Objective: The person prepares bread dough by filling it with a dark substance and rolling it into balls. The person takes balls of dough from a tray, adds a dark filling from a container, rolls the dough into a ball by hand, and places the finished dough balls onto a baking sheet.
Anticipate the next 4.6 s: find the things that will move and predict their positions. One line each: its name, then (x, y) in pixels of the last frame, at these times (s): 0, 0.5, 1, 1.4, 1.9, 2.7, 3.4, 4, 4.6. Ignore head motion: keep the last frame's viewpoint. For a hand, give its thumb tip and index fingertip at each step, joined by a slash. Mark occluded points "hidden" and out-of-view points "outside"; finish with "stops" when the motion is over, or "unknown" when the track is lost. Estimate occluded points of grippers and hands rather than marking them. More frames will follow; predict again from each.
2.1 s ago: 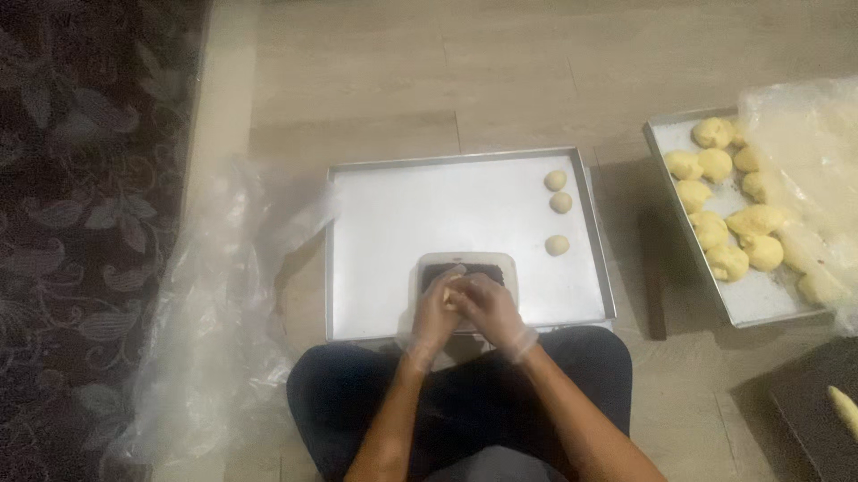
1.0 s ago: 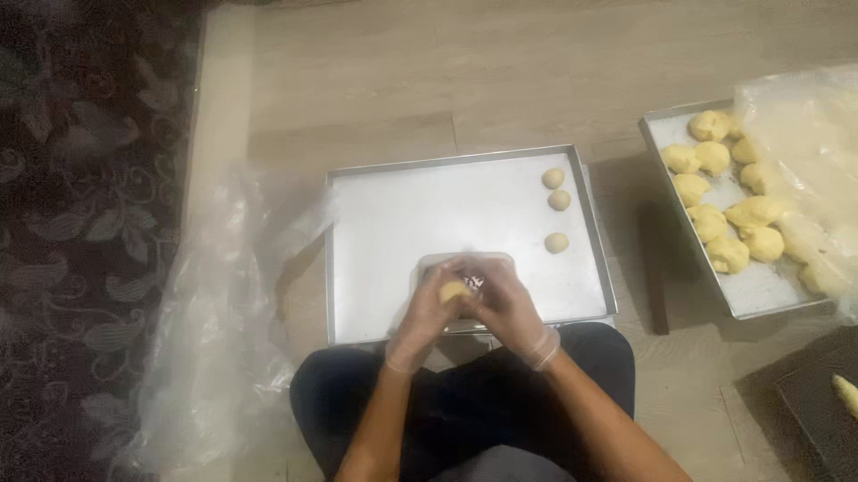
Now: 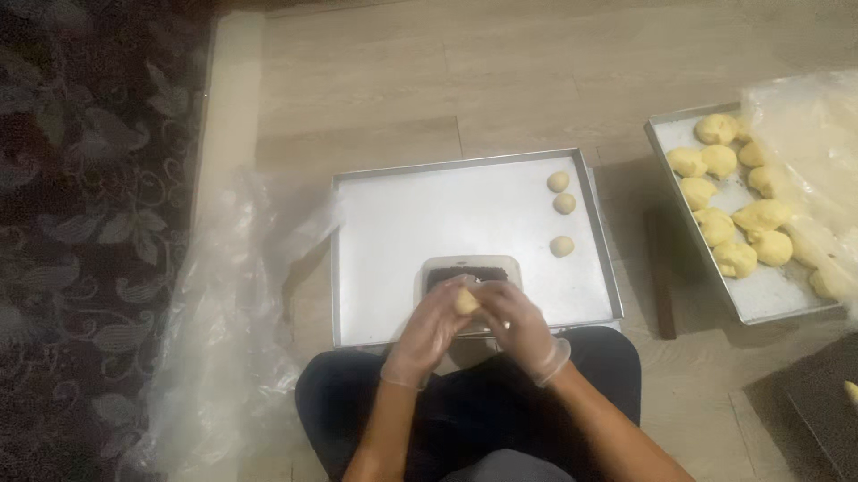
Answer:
small yellow dough ball: (466, 303) (461, 300) (474, 324) (472, 313) (486, 323) (554, 287) (579, 274) stops
left hand: (470, 295)/(475, 276) (471, 295)/(474, 276) (483, 309)/(482, 287) (485, 320)/(486, 295) (490, 327)/(507, 307) (527, 304)/(532, 287) (433, 225)/(432, 216) (418, 213)/(423, 209) (405, 197)/(407, 192)
right hand: (470, 313)/(470, 293) (469, 307)/(468, 298) (471, 316)/(470, 311) (478, 321)/(487, 312) (486, 332)/(485, 320) (542, 300)/(556, 280) (576, 289)/(593, 280) stops

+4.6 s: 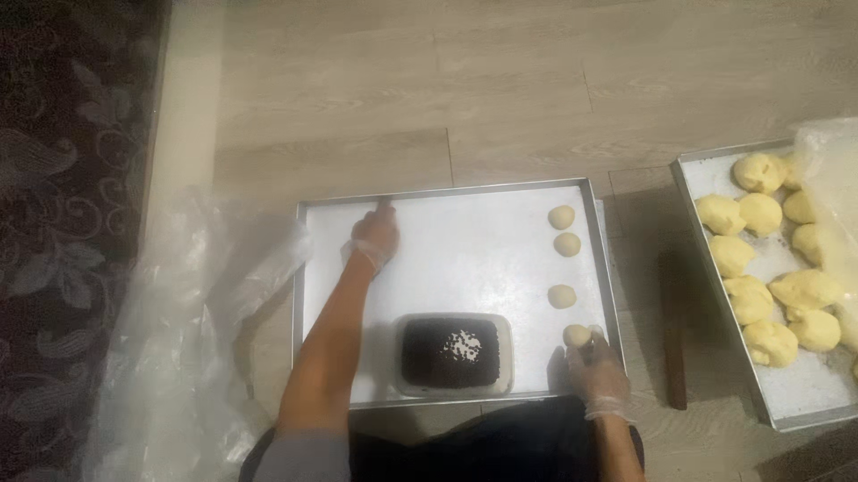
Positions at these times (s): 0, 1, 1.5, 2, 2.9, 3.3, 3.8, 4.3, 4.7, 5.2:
round yellow dough piece: (814, 329) (814, 329) (814, 329) (814, 329) (814, 329) (814, 329) (814, 329) (814, 329) (814, 329) (847, 389)
oval yellow dough piece: (806, 289) (806, 289) (806, 289) (806, 289) (806, 289) (806, 289) (806, 289) (806, 289) (806, 289) (806, 328)
left hand: (386, 224)/(390, 216) (380, 241)/(389, 228) (333, 216)/(336, 205) (271, 213)/(260, 192) (130, 391)/(145, 327) (180, 401)/(220, 319) (233, 372)/(271, 303) (381, 334)/(369, 302) (330, 373)/(330, 342) (341, 374)/(343, 351)
right hand: (569, 347)/(592, 327) (570, 345)/(589, 329) (567, 350)/(584, 332) (564, 346)/(577, 337) (554, 348)/(549, 347) outside/(289, 437) (317, 458)/(324, 427) (442, 460)/(458, 462) (818, 329)/(810, 334) (852, 395)/(850, 395)

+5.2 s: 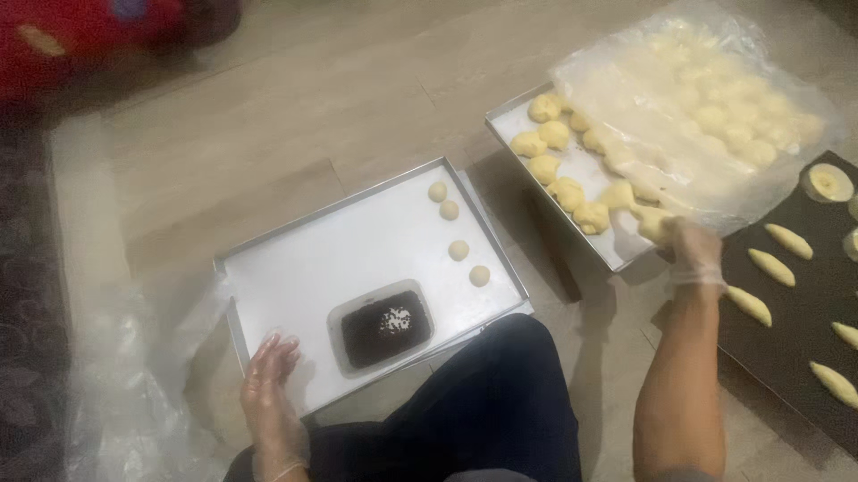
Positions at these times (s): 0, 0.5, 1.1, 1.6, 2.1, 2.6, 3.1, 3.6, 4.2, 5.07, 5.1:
round yellow dough piece: (654, 224) (644, 280) (593, 316) (428, 343) (398, 365) (395, 369) (350, 360) (349, 355) (373, 334) (361, 343) (361, 344)
oval yellow dough piece: (617, 195) (642, 243) stops
left hand: (277, 351)/(276, 338) (351, 335)/(359, 325) (421, 346)/(432, 338) (413, 316)/(419, 312) (365, 340)/(390, 344) (368, 366)/(374, 350) (369, 357)/(342, 341) (370, 355)/(341, 335) (388, 334)/(369, 312) (377, 332)/(369, 317) (378, 335)/(369, 318)
right hand: (659, 227)/(661, 229) (647, 283)/(651, 265) (617, 314)/(606, 316) (443, 325)/(458, 303) (405, 348)/(404, 346) (397, 368)/(394, 366) (366, 391)/(365, 352) (377, 342)/(380, 341) (379, 338)/(374, 331) (367, 341)/(363, 332) (365, 341)/(363, 333)

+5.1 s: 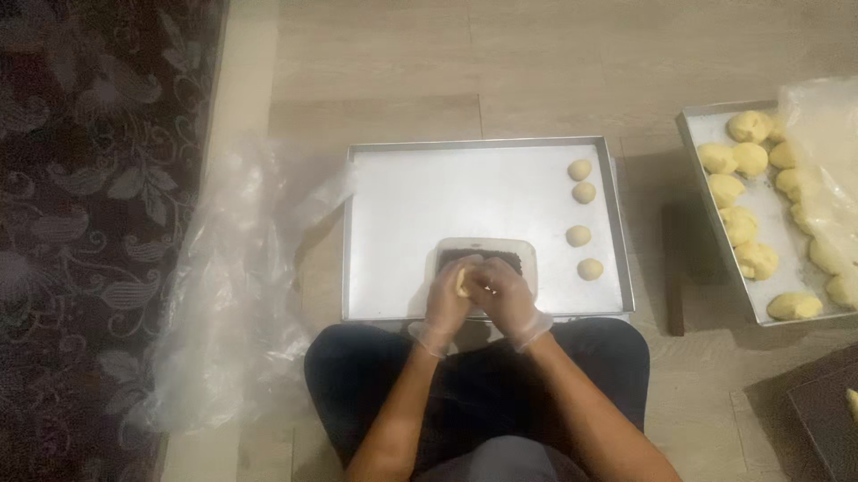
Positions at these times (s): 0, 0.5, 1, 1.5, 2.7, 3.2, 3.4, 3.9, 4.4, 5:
round yellow dough piece: (464, 281) (472, 270) (463, 276) (483, 289) (478, 291) (488, 292) (511, 272) (543, 168) stops
oval yellow dough piece: (795, 307) (795, 307) (795, 307) (795, 307) (795, 307) (795, 307) (795, 307) (795, 307) (795, 307) (819, 299)
left hand: (480, 280)/(479, 261) (456, 266)/(480, 247) (480, 268)/(463, 243) (479, 267)/(488, 268) (491, 298)/(491, 269) (503, 297)/(502, 280) (499, 266)/(512, 265) (466, 255)/(461, 239) (489, 267)/(489, 251) (502, 286)/(507, 279)
right hand: (466, 280)/(468, 272) (470, 280)/(474, 272) (467, 296)/(480, 275) (489, 290)/(491, 285) (489, 304)/(493, 269) (496, 296)/(498, 289) (507, 282)/(513, 261) (537, 171)/(551, 173) (743, 264)/(730, 261) (790, 286)/(813, 271)

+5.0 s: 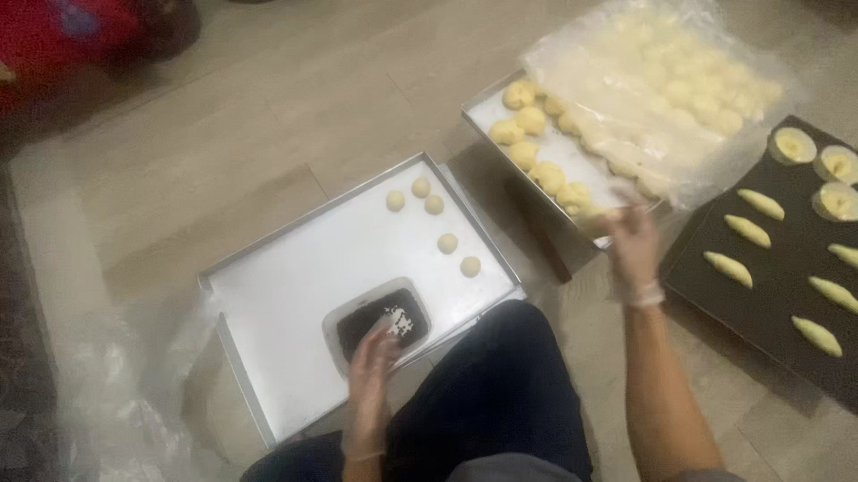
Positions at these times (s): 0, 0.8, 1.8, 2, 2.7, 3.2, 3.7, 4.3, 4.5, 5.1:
oval yellow dough piece: (610, 218) (404, 336) (386, 343) (379, 342) (339, 360) (353, 347) (368, 339) (354, 348) (360, 347) (362, 342)
left hand: (384, 340)/(392, 327) (377, 319)/(383, 312) (381, 347)/(376, 334) (413, 352)/(386, 335) (354, 370)/(323, 342) (373, 345)/(346, 330) (378, 342)/(363, 323) (367, 347)/(356, 327) (364, 358)/(348, 326) (340, 347)/(341, 325)
right hand: (591, 217)/(602, 195) (420, 326)/(406, 312) (386, 345)/(382, 333) (379, 397)/(360, 356) (395, 339)/(387, 324) (370, 338)/(369, 329) (372, 334)/(370, 328) (362, 344)/(363, 333) (368, 346)/(367, 337) (365, 336)/(372, 332)

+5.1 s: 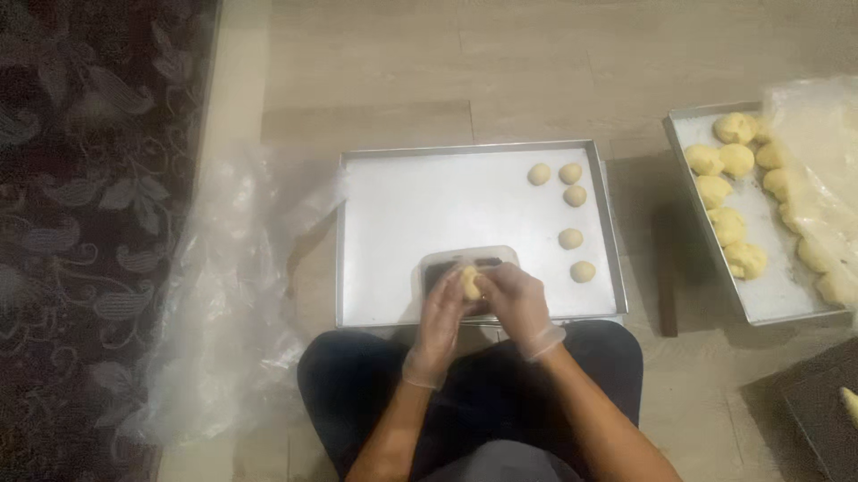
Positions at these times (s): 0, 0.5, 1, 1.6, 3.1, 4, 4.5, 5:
oval yellow dough piece: (471, 283) (458, 295) (466, 292) (479, 300) (485, 304) (550, 190) (534, 203) (534, 203)
small yellow dough ball: (570, 238) (570, 238) (570, 238) (570, 238) (570, 238) (570, 234) (571, 232) (589, 227)
left hand: (458, 276)/(460, 258) (465, 286)/(449, 250) (459, 283)/(476, 267) (488, 306)/(487, 281) (501, 309)/(502, 284) (476, 285)/(464, 254) (457, 283)/(453, 262) (472, 286)/(473, 265)
right hand: (470, 279)/(477, 279) (466, 298)/(469, 289) (471, 299)/(473, 294) (488, 296)/(489, 293) (497, 304)/(496, 300) (542, 194)/(549, 194) (559, 235)/(565, 228) (734, 217)/(750, 211)

